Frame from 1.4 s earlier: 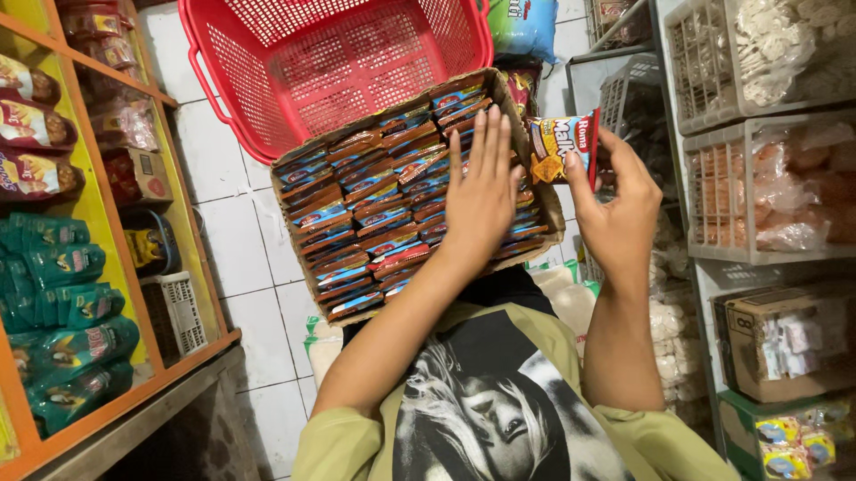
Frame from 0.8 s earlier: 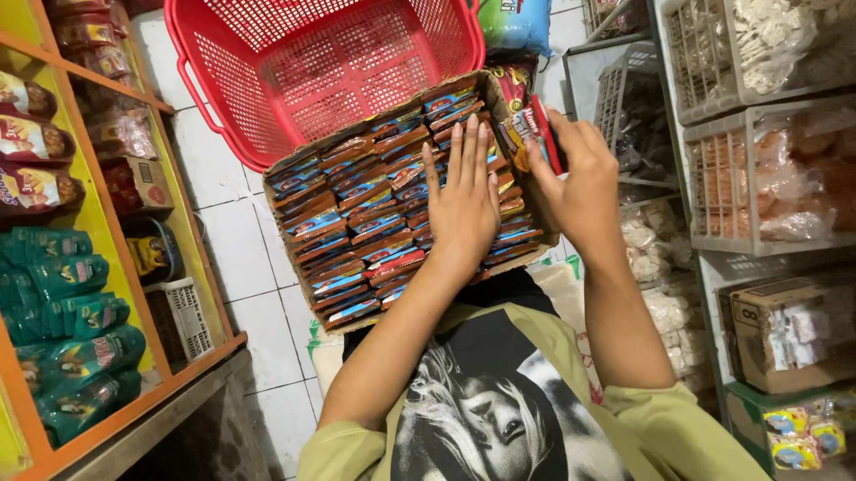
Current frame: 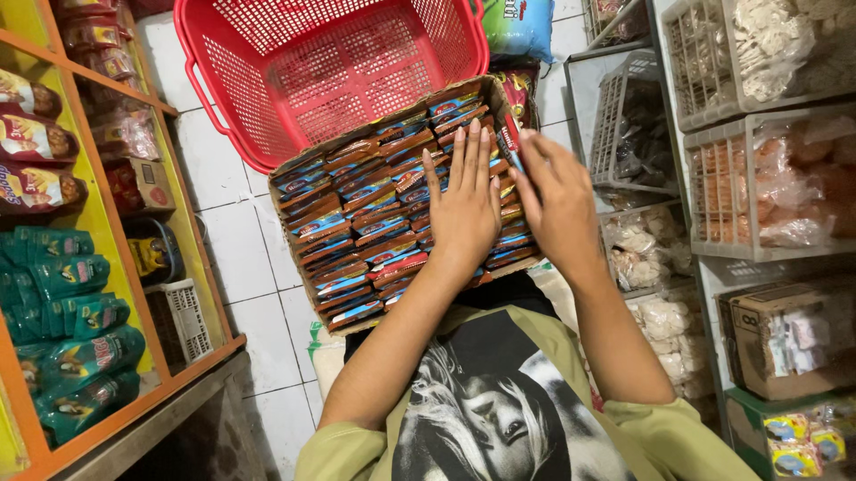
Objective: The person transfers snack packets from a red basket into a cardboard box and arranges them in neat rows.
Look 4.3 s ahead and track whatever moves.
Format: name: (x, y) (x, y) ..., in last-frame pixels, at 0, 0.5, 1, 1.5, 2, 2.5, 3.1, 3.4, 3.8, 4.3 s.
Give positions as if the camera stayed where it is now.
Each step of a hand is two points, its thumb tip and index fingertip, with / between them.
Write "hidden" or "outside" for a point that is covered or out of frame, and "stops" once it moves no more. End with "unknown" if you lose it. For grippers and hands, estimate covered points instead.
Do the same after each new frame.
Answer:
left hand: (493, 178)/(482, 131) (494, 180)/(482, 134) (326, 152)/(310, 104) (277, 124)/(253, 86) (270, 128)/(247, 96) (365, 241)/(321, 206) (413, 222)/(380, 181) (411, 220)/(381, 179) (390, 228)/(365, 188) (300, 275)/(296, 265)
right hand: (512, 174)/(524, 134) (497, 192)/(505, 151) (454, 133)/(440, 76) (389, 62)/(362, 4) (399, 57)/(380, 9) (470, 196)/(480, 137) (421, 223)/(412, 171) (422, 220)/(413, 170) (472, 191)/(466, 146) (529, 188)/(536, 183)

